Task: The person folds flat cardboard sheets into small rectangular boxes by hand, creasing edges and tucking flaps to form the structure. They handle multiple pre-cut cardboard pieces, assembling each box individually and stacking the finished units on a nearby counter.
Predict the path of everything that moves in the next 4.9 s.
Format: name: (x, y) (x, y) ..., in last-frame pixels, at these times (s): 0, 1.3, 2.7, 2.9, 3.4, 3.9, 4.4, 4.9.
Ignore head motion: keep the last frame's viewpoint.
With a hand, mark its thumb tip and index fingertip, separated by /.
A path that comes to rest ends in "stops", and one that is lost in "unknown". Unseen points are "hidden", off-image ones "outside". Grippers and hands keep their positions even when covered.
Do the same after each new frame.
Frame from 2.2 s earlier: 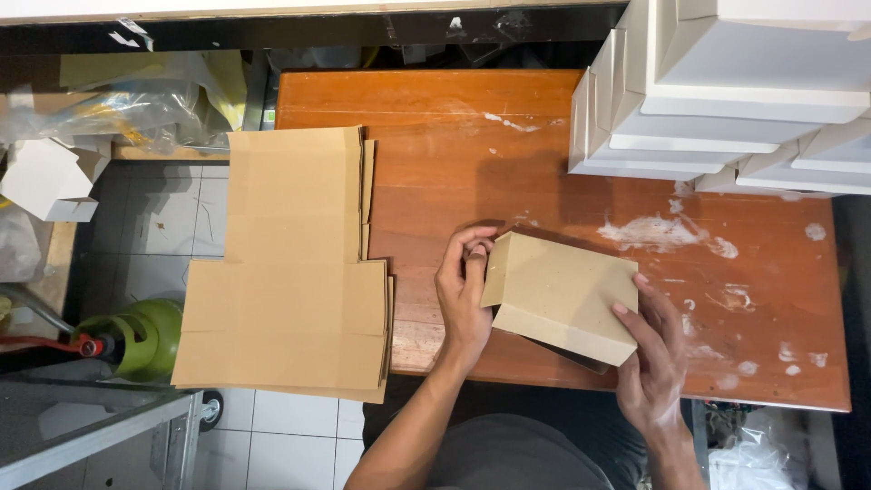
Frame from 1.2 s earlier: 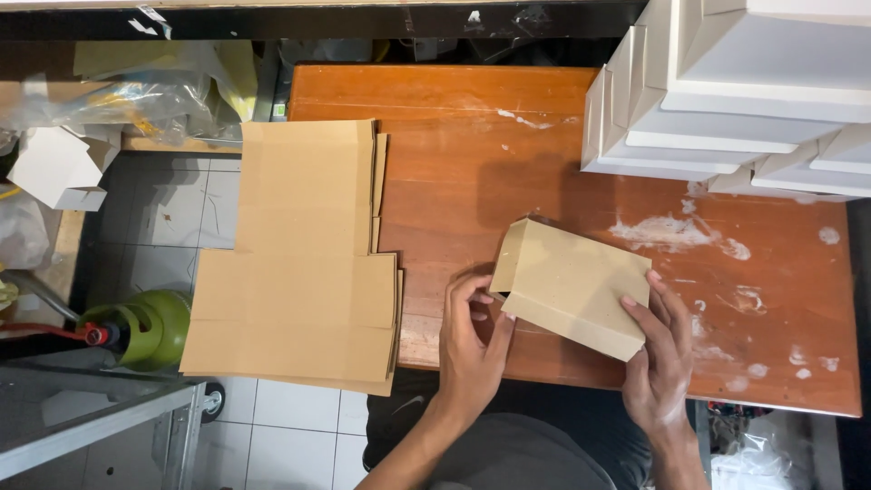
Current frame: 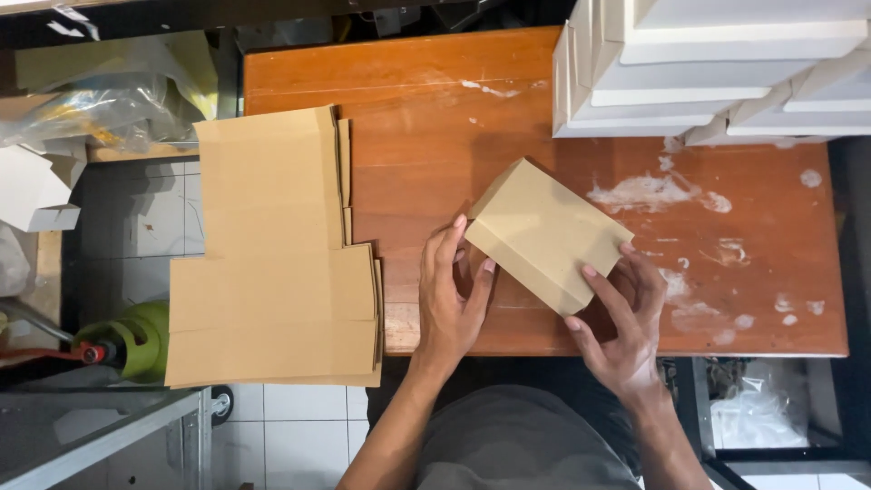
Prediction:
small brown cardboard box: (547, 235) (554, 228) (557, 237) (552, 231) (558, 218) (565, 216) (567, 214) (567, 234)
left hand: (488, 261)/(461, 214) (520, 264)/(461, 203) (518, 264)/(474, 213) (510, 267)/(477, 225) (537, 256)/(476, 201) (528, 252)/(478, 204) (511, 251)/(492, 211) (541, 293)/(527, 258)
right hand: (565, 313)/(584, 269) (609, 293)/(606, 260) (626, 307)/(612, 264) (581, 305)/(603, 259) (625, 280)/(627, 244) (602, 282)/(610, 257) (602, 274)/(601, 249) (596, 287)/(622, 245)

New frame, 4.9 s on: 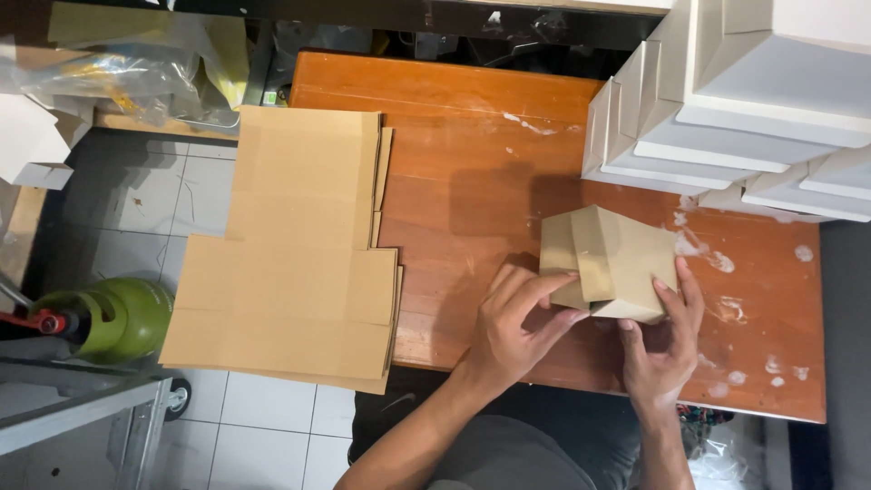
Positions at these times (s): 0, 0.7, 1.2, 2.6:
small brown cardboard box: (610, 263) (603, 260) (603, 257) (587, 249)
left hand: (584, 313)/(573, 278) (586, 307)/(583, 279) (586, 301)/(577, 291) (527, 279)/(530, 248)
right hand: (626, 317)/(655, 281) (653, 334)/(654, 276) (645, 333)/(652, 278) (625, 301)/(651, 280)

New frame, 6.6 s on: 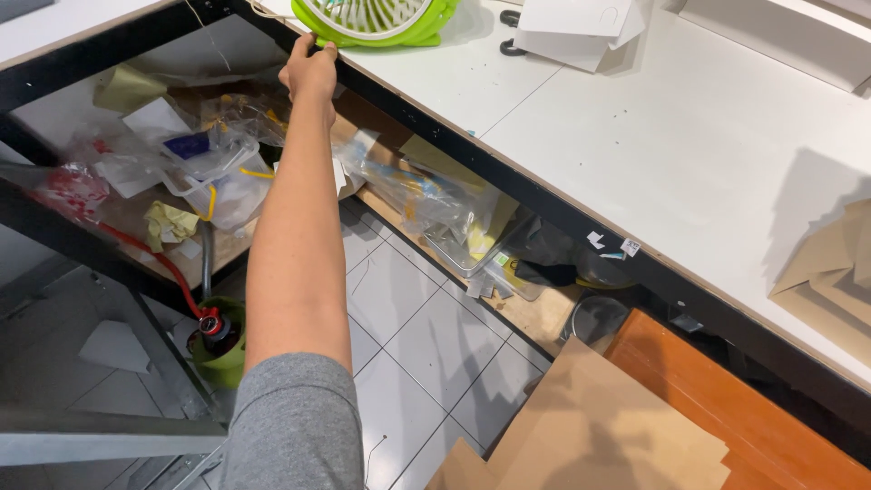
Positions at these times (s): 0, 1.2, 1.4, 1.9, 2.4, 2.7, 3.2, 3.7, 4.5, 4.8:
left hand: (323, 47)/(312, 36) outside outside outside outside outside outside outside outside outside

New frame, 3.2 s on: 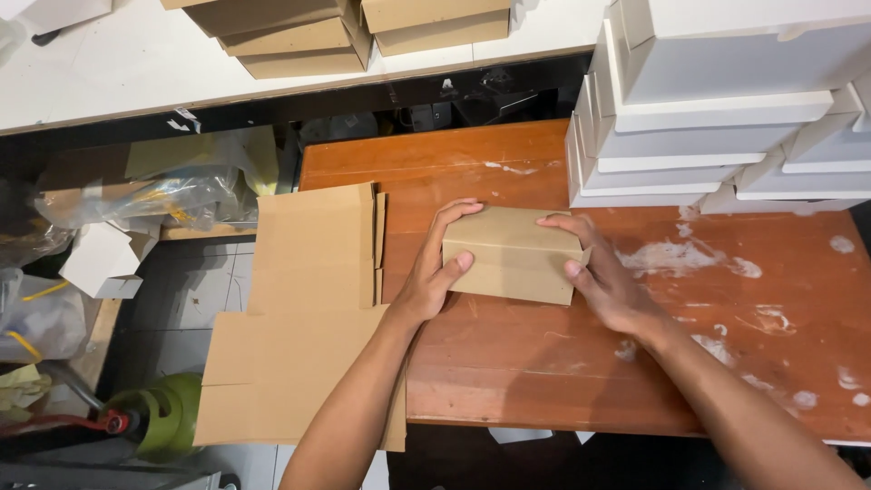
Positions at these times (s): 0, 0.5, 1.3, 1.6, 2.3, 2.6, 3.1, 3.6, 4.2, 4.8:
small brown cardboard box: (513, 255) (524, 244) (517, 222) (519, 218) (513, 216) (510, 209) (505, 224) (503, 226) (508, 224) (514, 217)
left hand: (473, 254)/(479, 204) (494, 256)/(457, 183) (500, 279)/(527, 236) (514, 284)/(525, 247) (514, 284)/(515, 234) (510, 275)/(518, 241) (519, 300)/(511, 234) (509, 290)/(508, 247) (472, 271)/(496, 252) (472, 254)/(467, 224)
right hand: (567, 264)/(539, 219) (570, 253)/(563, 208) (541, 279)/(540, 249) (545, 274)/(546, 240) (546, 267)/(549, 250) (534, 263)/(532, 238) (538, 267)/(528, 251) (551, 264)/(534, 255) (533, 281)/(523, 265) (552, 272)/(516, 270)

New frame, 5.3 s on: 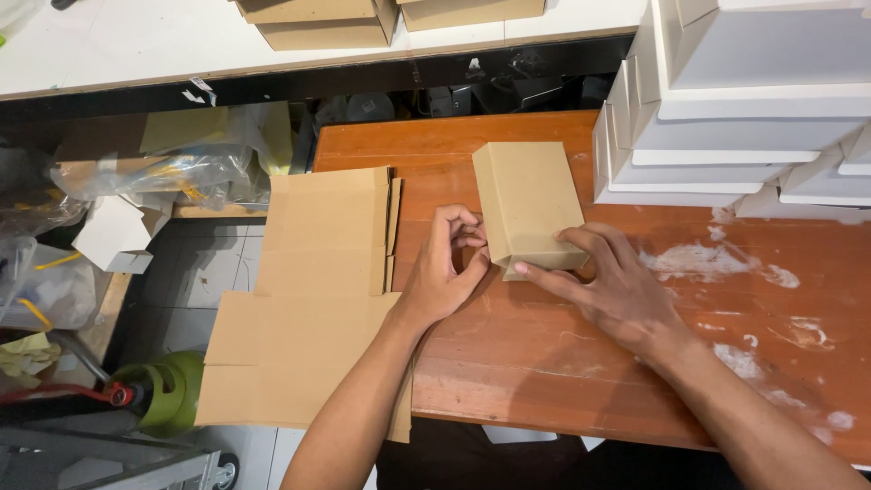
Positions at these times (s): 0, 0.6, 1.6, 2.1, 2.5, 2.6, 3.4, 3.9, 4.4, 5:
small brown cardboard box: (531, 210) (527, 211) (528, 208) (536, 214) (531, 226) (528, 228) (517, 215) (508, 220) (508, 218) (517, 236)
left hand: (490, 253)/(475, 221) (495, 253)/(487, 231) (477, 219)/(455, 177) (479, 228)/(453, 206) (473, 249)/(469, 226) (481, 260)/(469, 227) (476, 239)/(440, 196) (483, 248)/(445, 190) (487, 251)/(445, 186) (498, 269)/(456, 198)
right hand: (560, 276)/(527, 271) (565, 271)/(539, 259) (555, 266)/(558, 242) (562, 262)/(578, 229) (602, 249)/(601, 219) (603, 250)/(601, 220) (576, 254)/(584, 226) (574, 256)/(571, 230) (545, 271)/(563, 238) (595, 254)/(582, 215)

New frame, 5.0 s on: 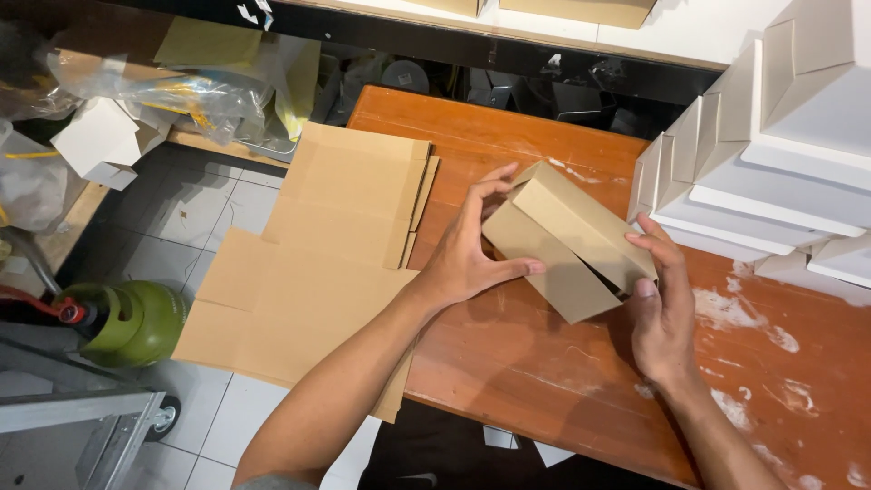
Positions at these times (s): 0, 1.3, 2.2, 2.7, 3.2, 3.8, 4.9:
small brown cardboard box: (568, 242) (548, 246) (569, 242) (584, 243) (582, 251) (567, 256) (590, 262)
left hand: (545, 271)/(513, 190) (502, 211)/(491, 188) (523, 233)/(510, 202) (542, 287)/(542, 214) (542, 309)/(539, 206) (518, 288)/(532, 219) (537, 285)/(548, 229)
right hand: (646, 279)/(633, 237) (602, 290)/(633, 244) (625, 271)/(667, 227) (648, 268)/(648, 217) (655, 262)/(651, 234) (623, 280)/(638, 239) (674, 274)/(669, 222)

